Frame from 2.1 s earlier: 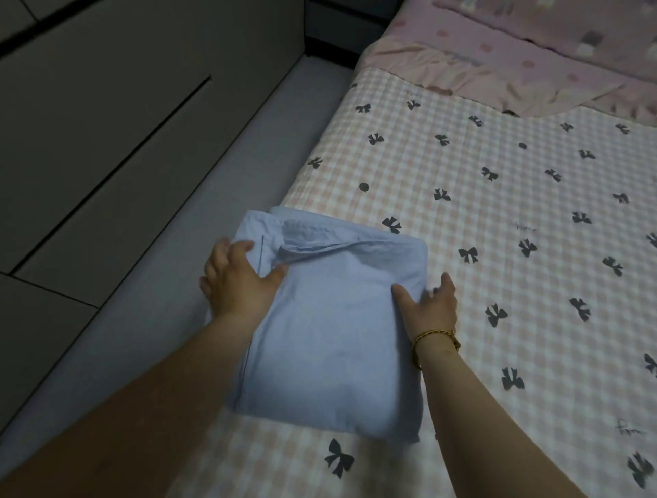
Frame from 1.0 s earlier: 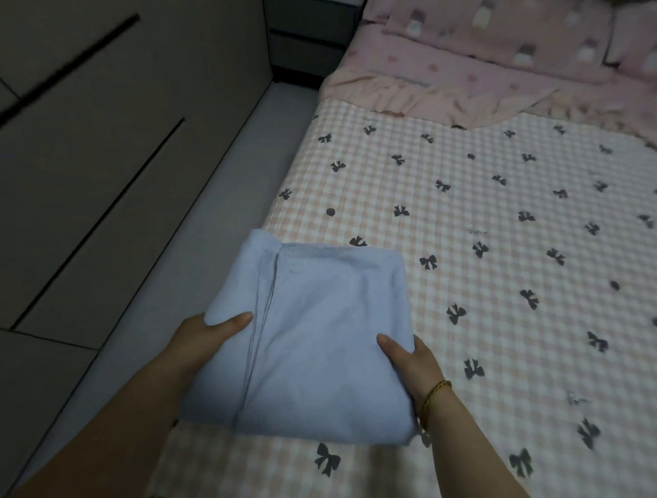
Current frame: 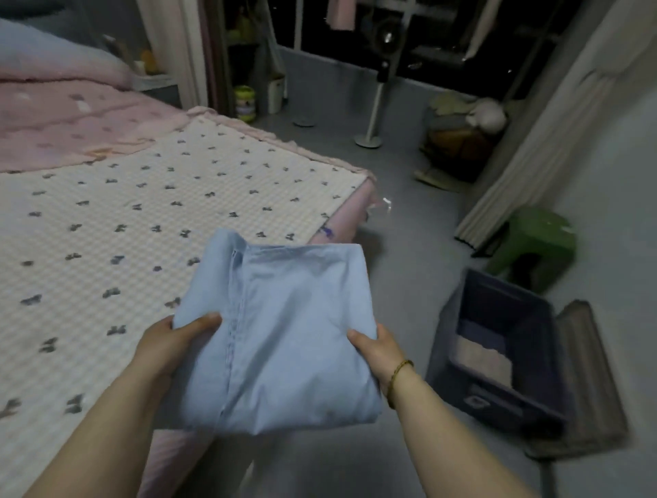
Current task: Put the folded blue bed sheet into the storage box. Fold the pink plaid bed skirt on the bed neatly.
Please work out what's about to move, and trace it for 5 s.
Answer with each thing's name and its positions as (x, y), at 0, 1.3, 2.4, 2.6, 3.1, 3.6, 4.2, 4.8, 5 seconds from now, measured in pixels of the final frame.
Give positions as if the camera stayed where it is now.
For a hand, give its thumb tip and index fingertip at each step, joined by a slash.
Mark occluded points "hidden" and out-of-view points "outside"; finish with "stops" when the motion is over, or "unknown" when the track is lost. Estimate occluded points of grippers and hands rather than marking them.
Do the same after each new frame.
folded light blue bed sheet: (279, 337) (539, 301) (500, 339) (500, 337) (504, 345) (500, 347) (496, 343) stops
left hand: (222, 317)/(210, 321) (496, 308)/(492, 308) (468, 343)/(452, 333) (470, 339)/(454, 331) (467, 354)/(452, 349) (483, 363)/(473, 355) (476, 358)/(472, 347) (485, 241)/(483, 243) (465, 203)/(461, 205)
right hand: (344, 333)/(344, 325) (542, 345)/(543, 345) (506, 367)/(514, 376) (509, 365)/(513, 371) (517, 375)/(518, 379) (490, 358)/(504, 358) (489, 365)/(498, 359) (537, 260)/(531, 265) (534, 222)/(532, 225)

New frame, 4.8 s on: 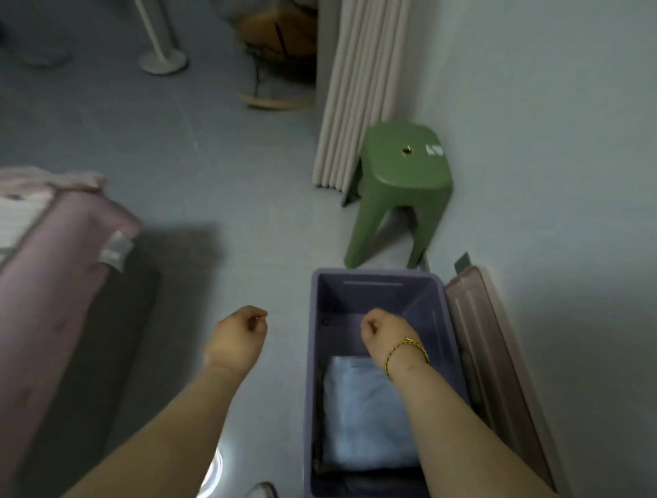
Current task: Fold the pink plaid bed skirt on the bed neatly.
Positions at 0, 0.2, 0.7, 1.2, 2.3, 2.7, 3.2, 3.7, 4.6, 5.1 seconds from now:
pink plaid ruffled bed skirt with bows: (23, 211) (23, 211) (23, 211) (23, 211) (23, 211) (23, 211) outside outside outside outside
left hand: (259, 317)/(263, 310) (103, 321)/(115, 309) unknown
right hand: (365, 320)/(362, 324) (314, 284)/(310, 301) outside outside outside (65, 221)/(8, 224) (22, 173)/(20, 183) outside outside outside

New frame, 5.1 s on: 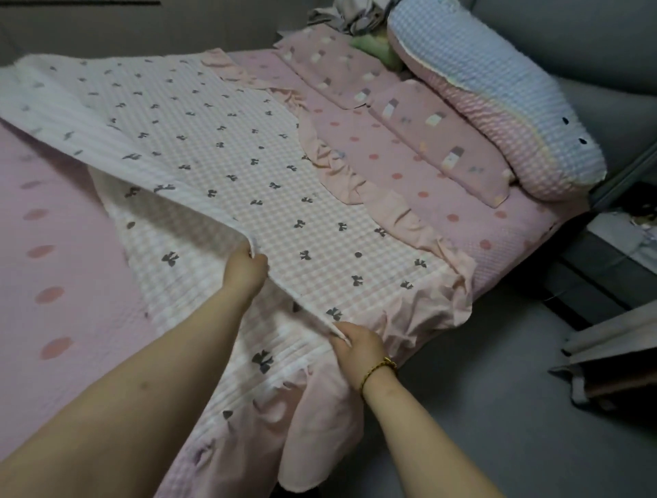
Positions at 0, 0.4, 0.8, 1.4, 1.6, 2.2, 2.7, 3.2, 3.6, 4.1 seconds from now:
pink plaid ruffled bed skirt with bows: (205, 190) (278, 175) (315, 174) (319, 184) (325, 178) (306, 182) (305, 177) (297, 154) (253, 152) (269, 183)
left hand: (255, 256)/(258, 246) (378, 214)/(376, 211) (419, 217)/(411, 219) (421, 242)/(393, 239) (424, 247)/(396, 244) (334, 295)/(295, 304) (314, 309)/(300, 325) (332, 302)/(324, 311) (272, 315)/(284, 311) (265, 305)/(284, 290)
right hand: (333, 329)/(322, 328) (438, 268)/(429, 271) (476, 251)/(466, 255) (444, 244)/(441, 252) (457, 249)/(452, 253) (420, 264)/(415, 253) (426, 247)/(432, 244) (393, 269)/(386, 253) (276, 327)/(293, 310) (289, 342)/(299, 321)

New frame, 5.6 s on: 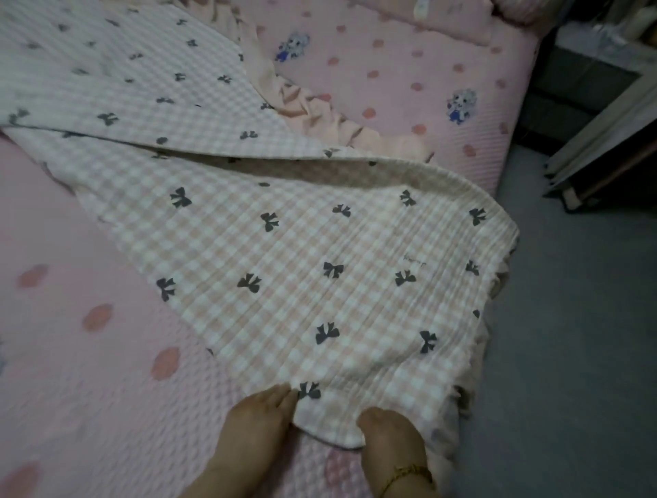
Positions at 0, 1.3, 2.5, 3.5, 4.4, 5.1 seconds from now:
pink plaid ruffled bed skirt with bows: (226, 175) (88, 201) outside (8, 70) outside outside
left hand: (292, 428)/(294, 431) outside outside outside outside outside
right hand: (357, 445)/(363, 412) outside/(172, 468) outside outside outside outside

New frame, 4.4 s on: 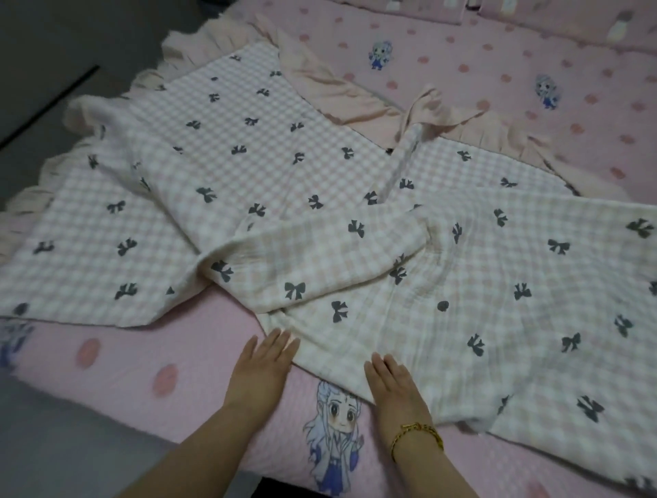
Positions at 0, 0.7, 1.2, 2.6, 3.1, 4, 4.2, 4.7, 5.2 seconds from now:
pink plaid ruffled bed skirt with bows: (359, 241) (344, 226) (329, 191) (333, 253) (351, 272) (361, 284) (367, 297) (345, 317) (308, 292)
left hand: (280, 386)/(283, 370) (30, 322)/(55, 311) outside outside/(6, 226) (70, 162)/(91, 138) (148, 51)/(153, 58) (176, 72)/(192, 63) (196, 84)/(195, 81) (155, 24)/(153, 26)
right hand: (390, 388)/(367, 341) (160, 262)/(168, 250) (238, 40)/(251, 33) (25, 299)/(62, 263) (31, 225)/(15, 222) (108, 154)/(143, 159) (114, 151)/(150, 159) (115, 150)/(136, 162) (1, 152)/(2, 175)

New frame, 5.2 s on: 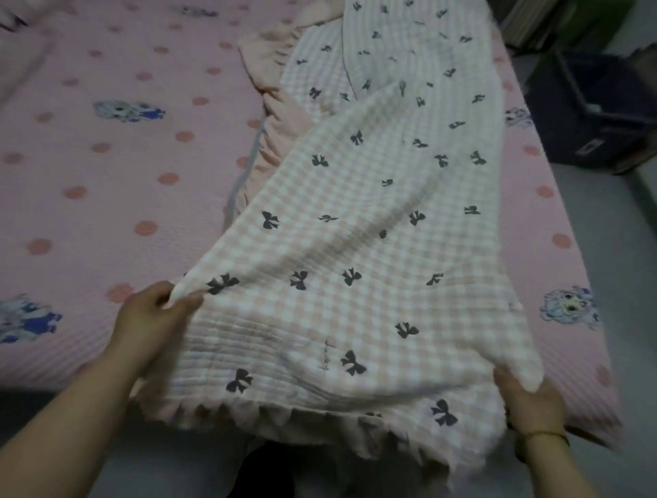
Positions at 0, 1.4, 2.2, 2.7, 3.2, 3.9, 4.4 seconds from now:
pink plaid ruffled bed skirt with bows: (395, 195) (379, 175) (313, 147) stops
left hand: (197, 290)/(193, 299) (227, 293)/(202, 289) (439, 338)/(414, 314) (474, 321)/(449, 302) (517, 204)/(493, 199) (574, 26)/(558, 29) outside
right hand: (495, 372)/(506, 369) (381, 342)/(393, 313) (460, 353)/(446, 327) outside outside outside outside

